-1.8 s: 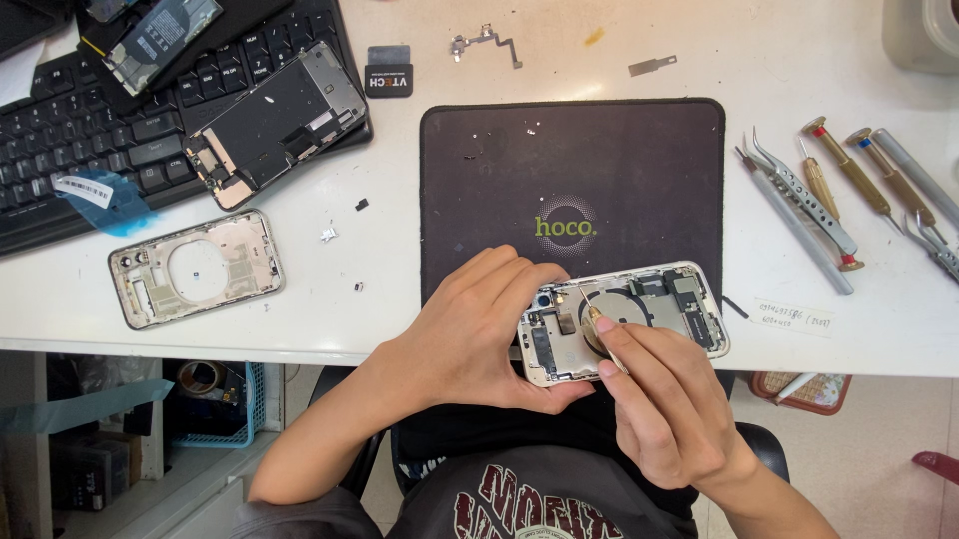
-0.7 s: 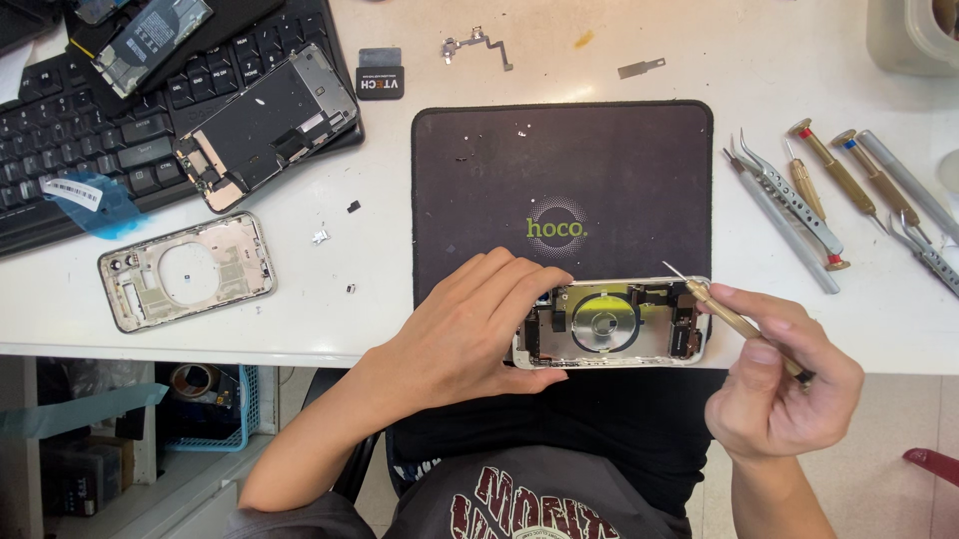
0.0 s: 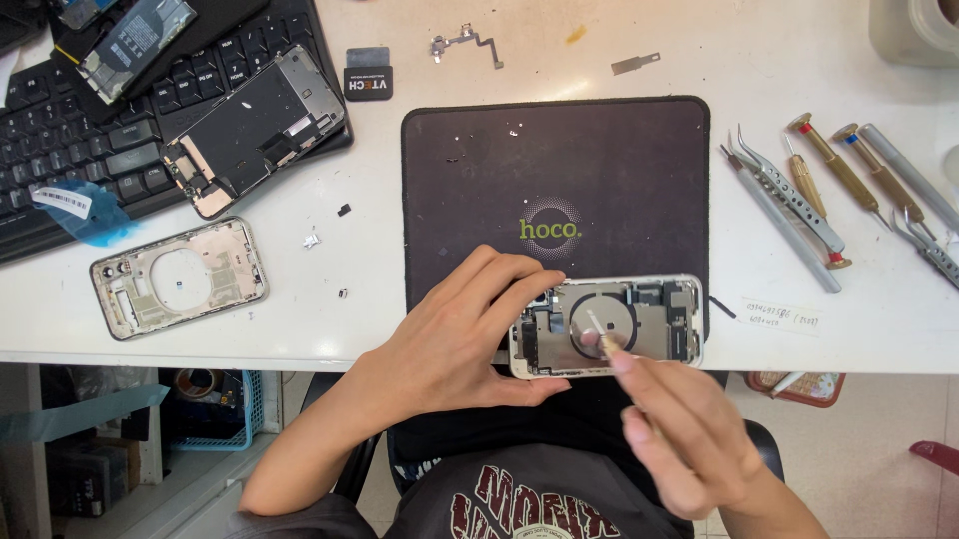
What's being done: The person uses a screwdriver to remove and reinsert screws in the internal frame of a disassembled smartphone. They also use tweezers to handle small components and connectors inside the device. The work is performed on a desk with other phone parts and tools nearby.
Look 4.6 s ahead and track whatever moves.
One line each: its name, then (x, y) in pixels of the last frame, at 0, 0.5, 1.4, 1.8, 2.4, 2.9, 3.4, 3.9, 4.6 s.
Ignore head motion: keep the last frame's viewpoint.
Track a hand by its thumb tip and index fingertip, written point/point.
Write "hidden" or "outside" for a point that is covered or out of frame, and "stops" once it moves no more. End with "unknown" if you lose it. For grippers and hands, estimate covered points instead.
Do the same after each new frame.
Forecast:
brass precision screwdriver with black cap: (623, 362) (589, 343) (592, 364) (580, 352) (727, 331) (713, 334) (601, 373) (591, 355) (590, 363)
left hand: (558, 389)/(553, 276) (560, 392)/(540, 281) (552, 396)/(538, 286) (541, 391)/(541, 286) (547, 388)/(541, 278) (548, 402)/(542, 286) (553, 406)/(543, 285) (564, 418)/(532, 293) (565, 421)/(534, 293)
right hand: (632, 404)/(647, 410) (598, 388)/(595, 374) (564, 380)/(571, 354) (569, 372)/(557, 347) (745, 343)/(775, 311) (734, 345)/(757, 315) (615, 410)/(620, 406) (604, 384)/(612, 383) (612, 392)/(611, 386)

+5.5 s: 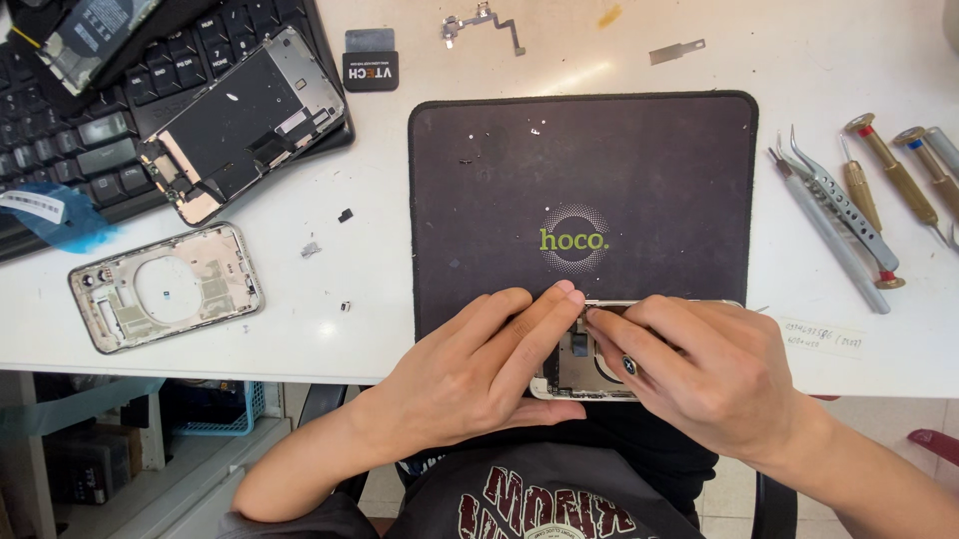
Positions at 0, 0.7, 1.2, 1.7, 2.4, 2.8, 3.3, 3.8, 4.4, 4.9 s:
brass precision screwdriver with black cap: (659, 355) (701, 318) (717, 328) (717, 331) (819, 357) (828, 357) (819, 355) (765, 406) (691, 392) (687, 392)
left hand: (576, 416)/(566, 290) (573, 413)/(545, 315) (568, 414)/(544, 315) (570, 418)/(545, 319) (573, 418)/(561, 317) (579, 418)/(574, 334) (585, 417)/(573, 336) (579, 417)/(568, 334) stops
right hand: (598, 339)/(601, 316) (600, 328)/(592, 305) (631, 341)/(599, 308) (621, 344)/(592, 311) (768, 314)/(760, 283) (788, 303)/(792, 280) (776, 301)/(780, 274) (674, 390)/(664, 359) (589, 378)/(590, 344) (591, 375)/(588, 343)

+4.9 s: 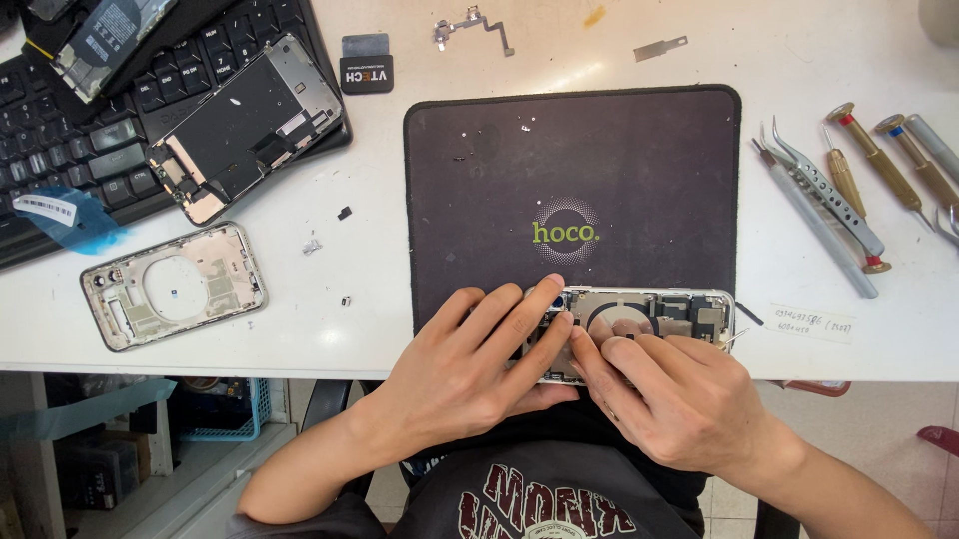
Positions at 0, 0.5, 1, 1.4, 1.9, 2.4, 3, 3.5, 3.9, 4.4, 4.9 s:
open white smartphone body with internal components: (629, 337) (631, 340) (633, 337) (634, 339) (635, 342) (634, 342) (636, 341) (635, 341) (638, 344) (640, 348) (656, 344)
brass precision screwdriver with black cap: (677, 374) (675, 381) (668, 378) (665, 376) (665, 374) (665, 373) (654, 375) (654, 375) (658, 378) (656, 379) (632, 366)
left hand: (570, 394)/(559, 315) (560, 395)/(559, 317) (535, 391)/(537, 325) (533, 387)/(532, 320) (537, 380)/(531, 318) (547, 388)/(537, 318) (539, 388)/(527, 315) (536, 376)/(531, 312) (541, 382)/(530, 315) (537, 375)/(520, 315) (527, 378)/(513, 309)
right hand: (584, 360)/(581, 328) (583, 360)/(575, 328) (583, 359)/(574, 330) (588, 358)/(577, 329) (585, 358)/(576, 329) (583, 358)/(572, 327) (588, 363)/(574, 329) (588, 362)/(575, 327) (587, 362)/(574, 329) (588, 363)/(574, 329) (562, 348)/(546, 325)

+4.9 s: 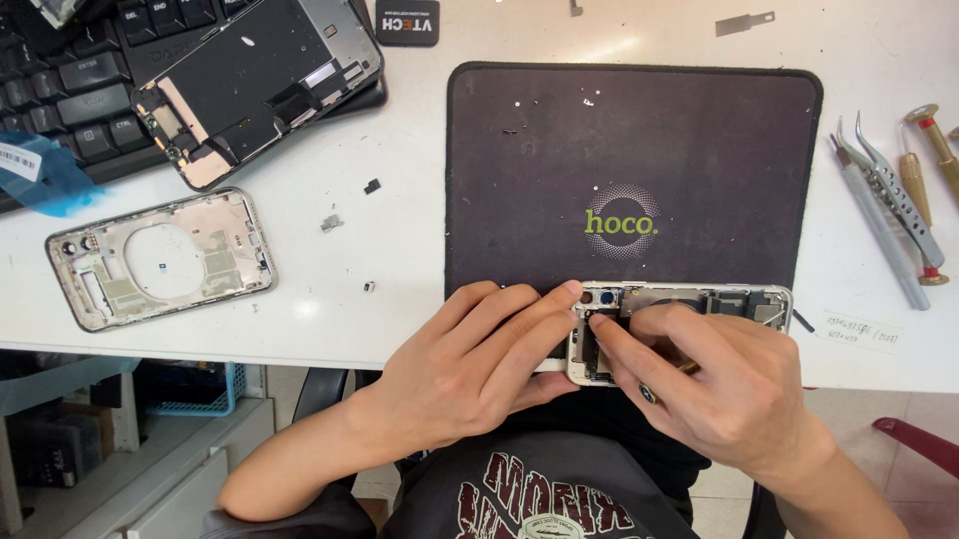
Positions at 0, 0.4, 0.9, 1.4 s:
open white smartphone body with internal components: (679, 337) (693, 334) (685, 326) (678, 300)
brass precision screwdriver with black cap: (691, 371) (682, 367) (706, 369) (856, 364)
left hand: (573, 378)/(567, 303) (561, 379)/(560, 303) (560, 380)/(556, 303) (357, 302)/(343, 268)
right hand: (607, 345)/(596, 321) (612, 341)/(597, 317) (630, 344)/(612, 318) (817, 311)/(824, 280)

